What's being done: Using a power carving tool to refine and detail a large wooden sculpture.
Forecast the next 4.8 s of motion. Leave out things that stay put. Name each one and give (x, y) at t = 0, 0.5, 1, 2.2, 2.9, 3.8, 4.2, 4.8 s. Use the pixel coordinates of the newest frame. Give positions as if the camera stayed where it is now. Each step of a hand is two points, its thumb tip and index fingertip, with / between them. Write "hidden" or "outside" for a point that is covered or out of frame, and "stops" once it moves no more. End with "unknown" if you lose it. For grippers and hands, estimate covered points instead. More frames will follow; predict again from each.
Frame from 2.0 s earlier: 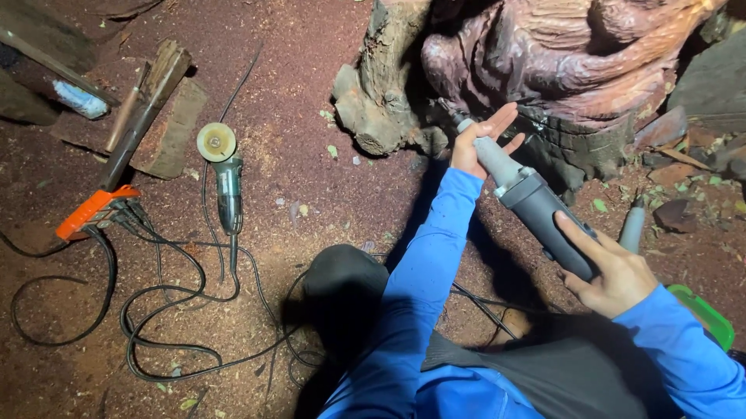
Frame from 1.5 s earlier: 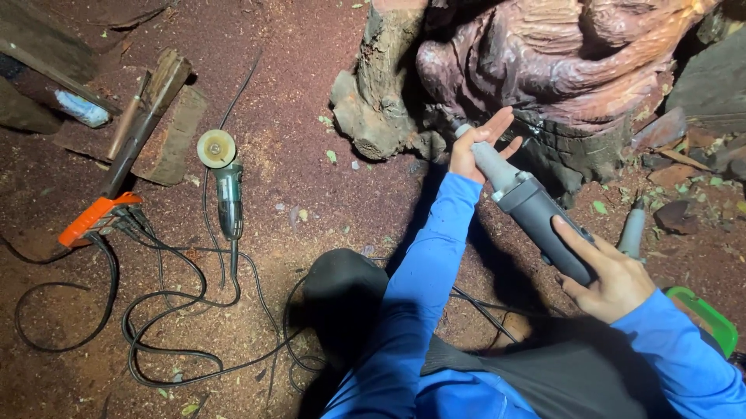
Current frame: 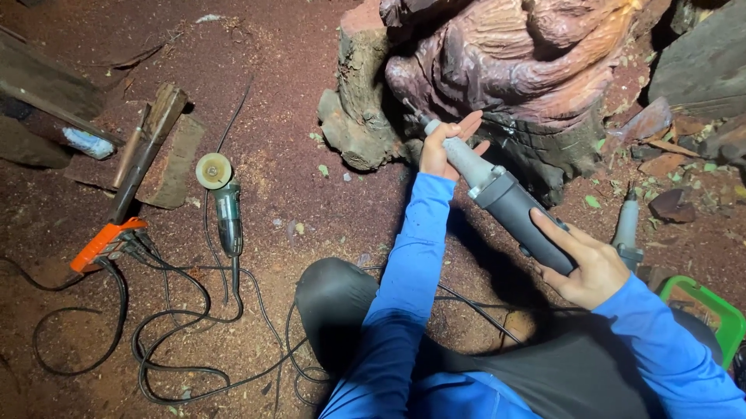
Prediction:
gray rotary carving grinder: (500, 196) (499, 195) (500, 196) (503, 193) (514, 189) (512, 184) (508, 186) (504, 188)
right hand: (551, 273)/(537, 213) (548, 273)/(534, 214) (551, 276)/(534, 215) (561, 272)/(539, 209) (557, 252)/(550, 191) (558, 249)/(549, 187) (546, 250)/(544, 187) (541, 251)/(539, 190)

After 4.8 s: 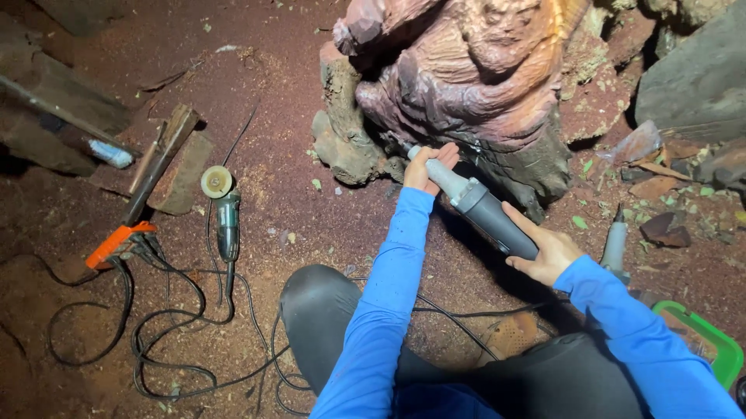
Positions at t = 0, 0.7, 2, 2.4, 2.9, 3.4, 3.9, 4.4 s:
gray rotary carving grinder: (478, 204) (474, 208) (443, 224) (443, 222) (442, 224) (440, 224) (440, 222) (446, 225)
left hand: (437, 149)/(447, 143) (433, 154)/(444, 141) (423, 163)/(425, 168) (424, 161)/(424, 167) (422, 165)/(420, 172) (423, 163)/(423, 168) (415, 159)/(410, 168) (428, 166)/(426, 171)
right hand: (508, 265)/(506, 205) (508, 270)/(504, 211) (459, 294)/(466, 223) (456, 289)/(464, 222) (461, 291)/(468, 226) (452, 291)/(463, 227) (465, 291)/(469, 225) (471, 292)/(473, 227)

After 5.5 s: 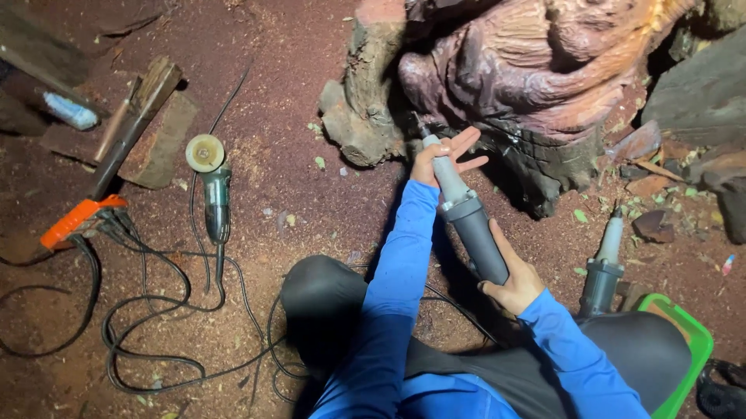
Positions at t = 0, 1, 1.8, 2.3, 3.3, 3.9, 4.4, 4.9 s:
gray rotary carving grinder: (464, 214) (442, 210) (443, 211) (451, 210) (451, 210) (440, 208) (446, 212) (463, 209)
left hand: (454, 143)/(447, 149) (448, 139)/(457, 122) (449, 141)/(461, 125) (465, 133)/(447, 128) (452, 135)/(471, 118) (443, 122)/(440, 124) (445, 133)/(463, 119) (441, 137)/(442, 148)
right hand: (479, 287)/(491, 219) (424, 275)/(462, 217) (425, 279)/(463, 222) (419, 267)/(466, 217) (431, 277)/(470, 218) (428, 276)/(465, 215) (442, 281)/(472, 219) (475, 279)/(494, 211)

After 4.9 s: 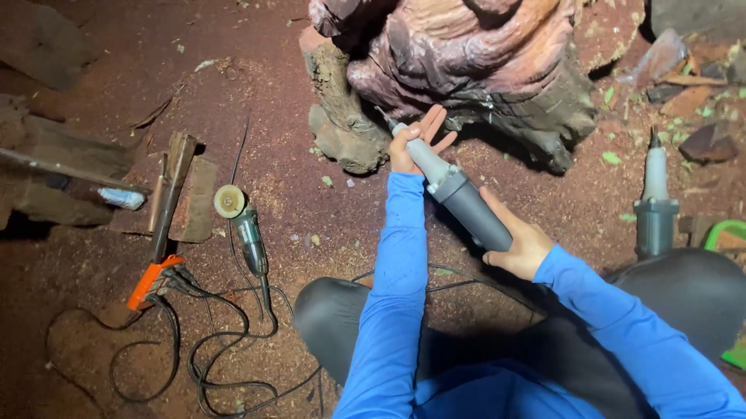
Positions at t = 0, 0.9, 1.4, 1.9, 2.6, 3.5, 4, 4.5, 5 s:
gray rotary carving grinder: (453, 191) (462, 185) (465, 182) (472, 177) (481, 178) (429, 201) stops
left hand: (417, 129)/(420, 138) (422, 129)/(430, 131) (425, 125)/(430, 104) (427, 122)/(432, 105) (434, 122)/(438, 119) (420, 137)/(404, 126) (418, 135)/(402, 123) (419, 136)/(404, 127) (411, 140)/(400, 135)
right hand: (480, 258)/(482, 185) (498, 254)/(493, 182) (498, 252)/(495, 179) (507, 247)/(499, 173) (515, 244)/(504, 168) (431, 256)/(445, 211) stops

